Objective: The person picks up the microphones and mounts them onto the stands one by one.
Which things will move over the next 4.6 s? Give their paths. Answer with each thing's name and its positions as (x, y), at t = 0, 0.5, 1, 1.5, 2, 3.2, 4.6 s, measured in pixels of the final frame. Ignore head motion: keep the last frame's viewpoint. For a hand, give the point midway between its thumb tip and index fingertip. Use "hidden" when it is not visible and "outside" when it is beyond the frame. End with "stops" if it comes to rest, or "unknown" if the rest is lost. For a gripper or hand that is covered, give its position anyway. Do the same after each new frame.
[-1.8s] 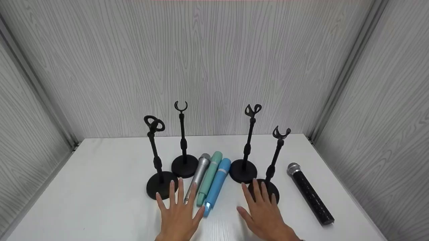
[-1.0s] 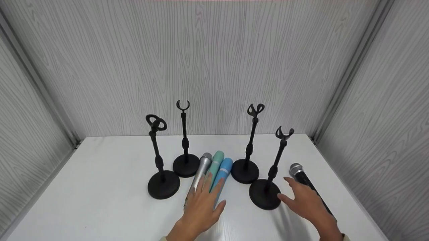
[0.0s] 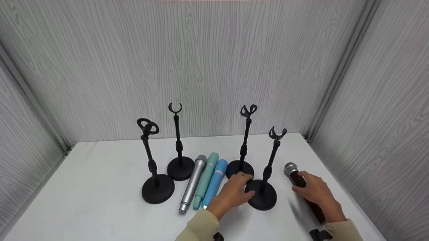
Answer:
black microphone with silver head: (308, 193) (307, 194) (306, 193) (306, 194) (303, 182) (288, 159) (284, 135)
black microphone stand with U-shaped clip: (267, 172) (267, 172) (267, 172) (267, 173) (266, 174) (259, 179) (259, 179)
left hand: (250, 180) (258, 181) (260, 183) (261, 186) (260, 186) (253, 191) (253, 192)
right hand: (292, 177) (300, 177) (298, 180) (298, 182) (295, 171) (282, 147) (279, 127)

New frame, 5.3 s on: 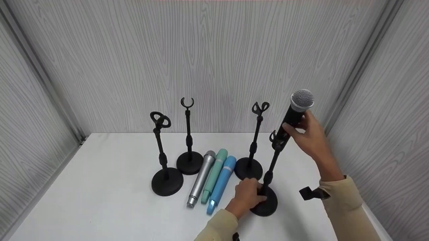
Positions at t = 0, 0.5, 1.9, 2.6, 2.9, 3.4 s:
black microphone with silver head: (292, 119) (287, 120) (282, 127) (281, 130) (279, 134) (280, 134)
right hand: (285, 114) (279, 116) (269, 131) stops

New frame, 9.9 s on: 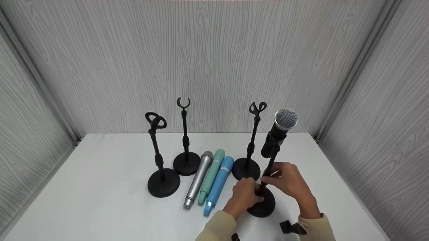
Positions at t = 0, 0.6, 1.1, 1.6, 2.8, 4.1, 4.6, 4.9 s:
black microphone with silver head: (278, 133) (278, 133) (278, 133) (278, 133) (278, 133) (277, 140) (275, 146) (272, 149)
right hand: (260, 173) (260, 173) (260, 173) (260, 174) (278, 157) (270, 153) (269, 158) (267, 162)

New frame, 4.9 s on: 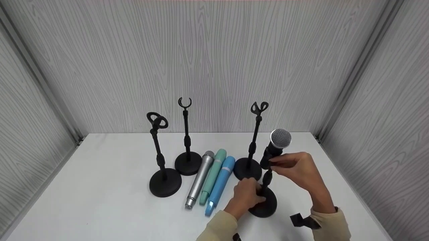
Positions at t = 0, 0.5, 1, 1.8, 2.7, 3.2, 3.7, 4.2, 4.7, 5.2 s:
right hand: (269, 162) (268, 166) (267, 167) (265, 175) stops

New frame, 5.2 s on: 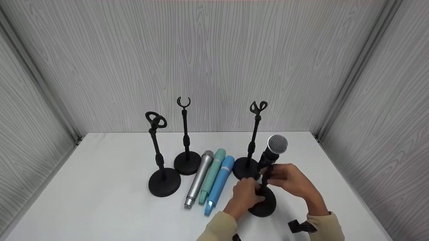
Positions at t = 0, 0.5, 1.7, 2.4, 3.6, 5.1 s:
black microphone with silver head: (271, 154) (271, 154) (271, 154) (271, 154) (279, 154) (303, 133)
black microphone stand with U-shaped clip: (266, 179) (266, 179) (266, 179) (266, 179) (274, 179) (297, 156)
left hand: (259, 190) (259, 189) (259, 189) (260, 189) (258, 199) (277, 175)
right hand: (263, 173) (262, 175) (263, 174) (261, 175) (266, 200) (289, 175)

